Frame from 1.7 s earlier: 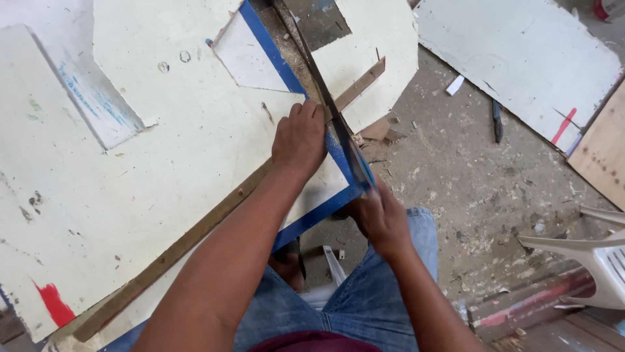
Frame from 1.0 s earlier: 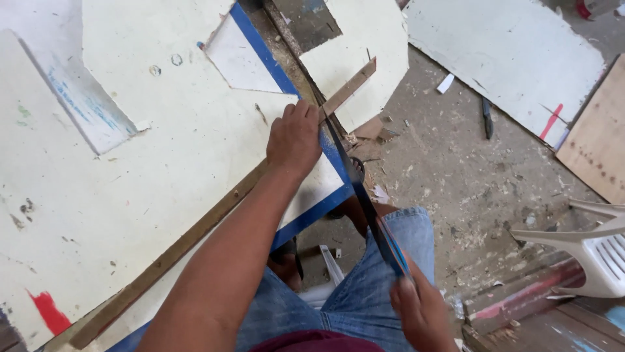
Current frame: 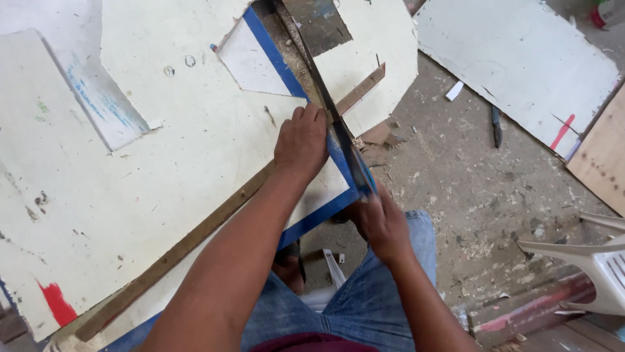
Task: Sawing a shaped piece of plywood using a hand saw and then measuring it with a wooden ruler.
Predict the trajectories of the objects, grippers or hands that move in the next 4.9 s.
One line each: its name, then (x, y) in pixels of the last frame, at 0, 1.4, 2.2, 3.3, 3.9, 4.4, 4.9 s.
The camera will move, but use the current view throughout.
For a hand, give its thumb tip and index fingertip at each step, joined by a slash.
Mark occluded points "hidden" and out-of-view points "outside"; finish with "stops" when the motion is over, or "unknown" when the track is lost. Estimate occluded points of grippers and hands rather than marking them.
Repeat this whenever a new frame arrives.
hand saw with blue handle: (335, 117) (321, 87) (338, 125) (318, 88) (341, 138) (354, 173) (321, 93)
right hand: (373, 198)/(367, 178) (356, 163)/(351, 144) (375, 199)/(366, 177) (356, 157)/(349, 139) (379, 210)/(372, 188) (393, 250)/(385, 222) (357, 161)/(349, 143)

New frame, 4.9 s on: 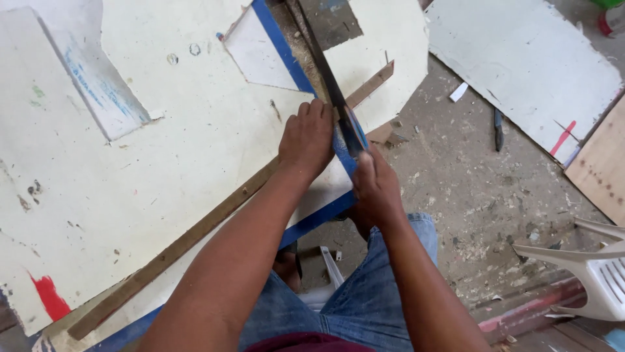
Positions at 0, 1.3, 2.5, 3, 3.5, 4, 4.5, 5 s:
hand saw with blue handle: (332, 88) (372, 198) (368, 180) (357, 158) (345, 121) (379, 135) (353, 170) (326, 154)
long wooden strip with red side: (206, 225) (206, 225) (205, 226) (207, 223) (205, 224) (208, 220) (202, 207) (200, 204)
left hand: (323, 129)/(330, 114) (323, 129)/(327, 113) (316, 132)/(329, 115) (315, 133)/(328, 113) (322, 128)/(326, 112) (327, 128)/(327, 115) (311, 98)/(317, 85) (365, 108)/(360, 95)
right hand: (366, 159)/(358, 140) (412, 281)/(398, 252) (412, 255)/(396, 239) (394, 238)/(379, 217) (383, 191)/(374, 177) (388, 241)/(392, 219) (365, 260)/(372, 232) (336, 271)/(347, 240)

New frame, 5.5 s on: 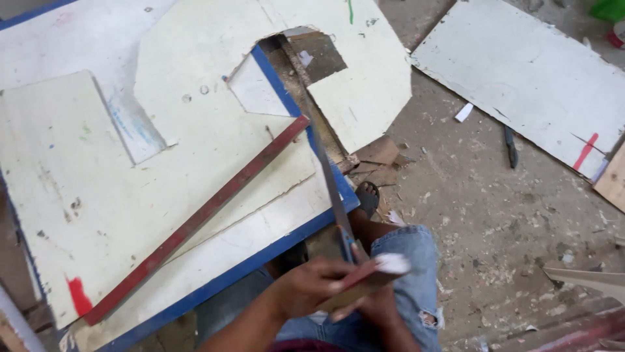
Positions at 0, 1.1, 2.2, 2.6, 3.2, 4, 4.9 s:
hand saw with blue handle: (329, 181) (347, 177) (185, 143) (146, 93) (170, 111) stops
long wooden strip with red side: (203, 215) (203, 215) (209, 222) (209, 212) (198, 210) (205, 225) (199, 231)
left hand: (340, 287)/(374, 280) (215, 276)/(208, 250) (115, 302)/(108, 289) (91, 296)/(85, 279) (73, 308)/(49, 291) (82, 304)/(62, 296) (58, 313)/(49, 303)
right hand: (344, 295)/(355, 270) (355, 263)/(359, 252) (250, 196)/(251, 189) (192, 143)/(185, 121) (318, 149)/(314, 122) (315, 171)/(311, 146) (320, 175)/(319, 150)

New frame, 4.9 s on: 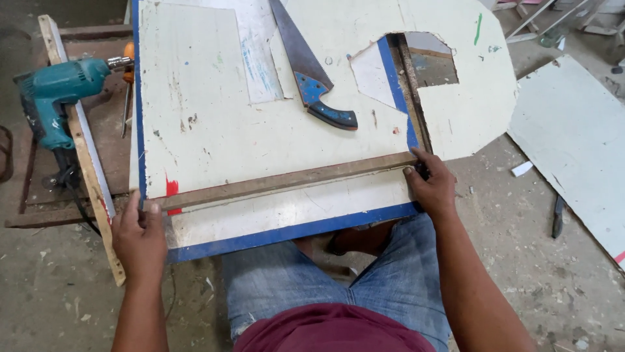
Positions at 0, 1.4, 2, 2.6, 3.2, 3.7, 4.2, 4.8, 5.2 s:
left hand: (152, 206)/(142, 196) (156, 216)/(140, 206) (147, 218)/(141, 205) (140, 219)/(138, 206) (148, 214)/(142, 203) stops

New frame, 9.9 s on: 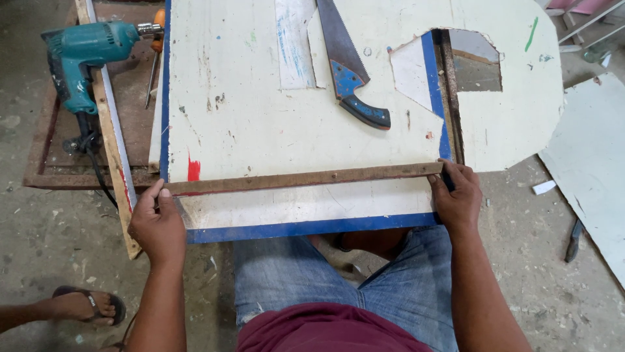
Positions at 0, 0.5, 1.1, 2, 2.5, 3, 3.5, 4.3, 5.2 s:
left hand: (162, 195)/(160, 181) (173, 189)/(161, 173) (170, 183)/(161, 173) (172, 182)/(167, 178) (175, 184)/(164, 181) (173, 183)/(163, 179) (173, 191)/(161, 181) (170, 191)/(159, 181) (165, 186)/(162, 180)

